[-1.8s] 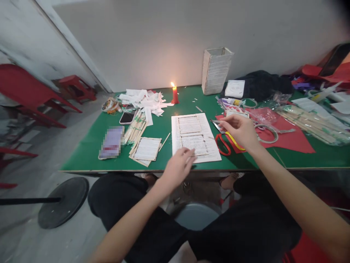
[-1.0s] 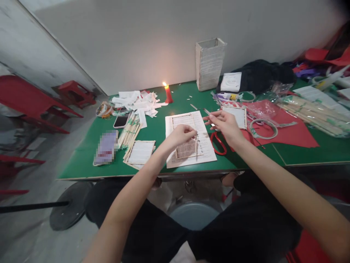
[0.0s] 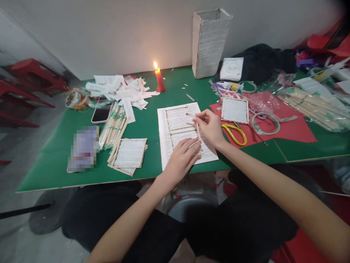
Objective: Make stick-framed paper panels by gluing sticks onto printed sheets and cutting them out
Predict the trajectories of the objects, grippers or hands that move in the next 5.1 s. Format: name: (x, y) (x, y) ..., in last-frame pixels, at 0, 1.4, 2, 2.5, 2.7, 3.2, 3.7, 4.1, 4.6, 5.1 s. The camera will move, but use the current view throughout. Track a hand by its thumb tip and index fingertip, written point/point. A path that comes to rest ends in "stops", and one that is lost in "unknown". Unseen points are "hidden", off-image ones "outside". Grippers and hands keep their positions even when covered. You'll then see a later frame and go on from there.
translucent hot glue stick: (191, 115) (192, 119) (190, 120) (191, 121) (191, 120) (191, 120) (195, 122) stops
left hand: (200, 156)/(205, 144) (199, 158)/(204, 151) (199, 157)/(204, 150) (198, 156)/(204, 147) stops
right hand: (195, 118)/(198, 118) (197, 121)/(197, 122) (195, 122)/(196, 123) (194, 121)/(196, 123) (194, 122)/(196, 123) (197, 121)/(198, 123) (201, 122)/(199, 123) (199, 125)/(197, 126) (199, 124)/(197, 125) (200, 123)/(196, 124)

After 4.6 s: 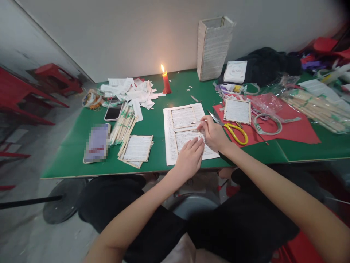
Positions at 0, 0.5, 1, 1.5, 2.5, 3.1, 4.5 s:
translucent hot glue stick: (197, 123) (198, 123) (201, 117) (171, 118) (150, 124) stops
printed paper sheet: (188, 132) (188, 132) (188, 132) (188, 132) (188, 132) (188, 132) (146, 142)
left hand: (203, 152)/(206, 145) (203, 152)/(207, 145) (204, 152)/(206, 146) (204, 154)/(205, 149) (205, 143)/(203, 133) (196, 142)/(198, 135) (129, 129)/(127, 132)
right hand: (202, 122)/(200, 124) (203, 121)/(200, 123) (205, 117)/(205, 118) (173, 120)/(175, 118) (220, 130)/(218, 131) (203, 128)/(200, 121) (172, 120)/(167, 115)

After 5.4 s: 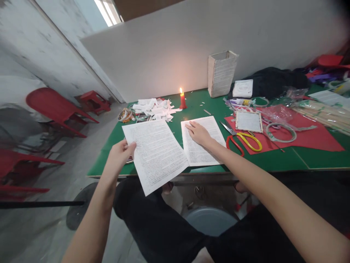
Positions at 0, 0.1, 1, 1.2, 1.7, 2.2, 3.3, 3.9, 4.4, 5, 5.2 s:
scissors with red and yellow handles: (237, 137) (237, 137) (237, 137) (237, 137) (237, 137) (234, 138) hidden (219, 214) (213, 203) stops
square stick frame: hidden hidden (178, 150) (191, 165) (192, 164) (178, 155) (180, 150) (181, 155) (183, 159) stops
square stick frame: hidden hidden (196, 123) (213, 147) (212, 149) (203, 147) (206, 145) (208, 148) (210, 152) stops
printed paper sheet: (155, 153) (158, 152) (189, 133) (202, 156) (201, 158) (191, 152) (194, 149) (195, 154) (197, 158) stops
right hand: (190, 130)/(186, 125) (190, 130)/(186, 125) (229, 126)/(210, 127) (247, 138)/(231, 140) (239, 150)/(241, 147) (239, 145)/(237, 141) unknown

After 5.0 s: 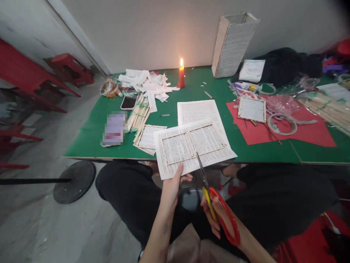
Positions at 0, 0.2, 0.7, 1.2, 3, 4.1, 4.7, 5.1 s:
scissors with red and yellow handles: (210, 195) (210, 195) (214, 204) (217, 208) (216, 206) (219, 198) (222, 193) (226, 176)
square stick frame: (178, 148) (178, 148) (179, 153) (179, 154) (179, 159) (185, 161) (184, 154) (189, 149)
square stick frame: (207, 139) (206, 139) (208, 142) (208, 144) (208, 148) (215, 151) (212, 145) (216, 141)
printed paper sheet: (193, 146) (193, 146) (194, 150) (195, 152) (194, 156) (198, 160) (198, 154) (201, 149)
left hand: (186, 163)/(181, 160) (187, 163)/(181, 161) (188, 169)/(184, 169) (190, 171)/(185, 169) (190, 177)/(184, 173) (195, 182)/(190, 178) (194, 175)/(190, 170) (200, 169)/(194, 165)
right hand: (213, 197)/(203, 206) (211, 196)/(205, 209) (211, 209)/(210, 228) (213, 213)/(208, 228) (216, 206)/(209, 223) (219, 189)/(205, 203) (217, 178)/(201, 190) (211, 158)/(203, 175)

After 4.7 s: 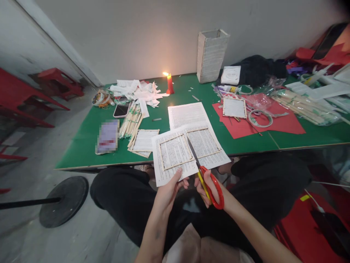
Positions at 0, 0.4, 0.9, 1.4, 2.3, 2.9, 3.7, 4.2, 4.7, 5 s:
scissors with red and yellow handles: (201, 170) (201, 157) (200, 147) (197, 134) (213, 190) (211, 186) (209, 187) stops
square stick frame: (176, 152) (180, 146) (180, 141) (179, 139) (180, 145) (177, 145) (179, 149) stops
square stick frame: (203, 143) (206, 139) (207, 134) (210, 133) stops
printed paper sheet: (189, 150) (191, 145) (180, 144) (177, 142) (178, 149) (175, 148) (177, 152) stops
left hand: (186, 169)/(183, 167) (190, 163)/(186, 162) (190, 158)/(186, 158) (186, 154)/(183, 156) (191, 162)/(190, 167) (191, 163)/(190, 169) (183, 161)/(174, 156) (187, 158)/(177, 151) (180, 157)/(172, 152) (183, 158)/(173, 153)
right hand: (206, 169)/(195, 185) (200, 152)/(196, 171) (200, 140)/(193, 161) (197, 128)/(195, 148) (216, 193)/(208, 207) (209, 185)/(208, 202) (208, 187)/(206, 203) (205, 189)/(206, 203) stops

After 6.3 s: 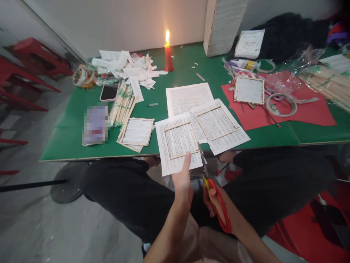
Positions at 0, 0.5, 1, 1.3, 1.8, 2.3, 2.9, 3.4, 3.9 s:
left hand: (189, 152)/(175, 146) (220, 195)/(202, 167) (230, 216)/(210, 181) (225, 217)/(211, 185) stops
right hand: (207, 187)/(204, 199) (203, 185)/(203, 197) (201, 183)/(202, 199) (198, 183)/(203, 199) (199, 181)/(205, 198) (198, 182)/(207, 199) (197, 183)/(207, 197) (200, 182)/(204, 198) unknown

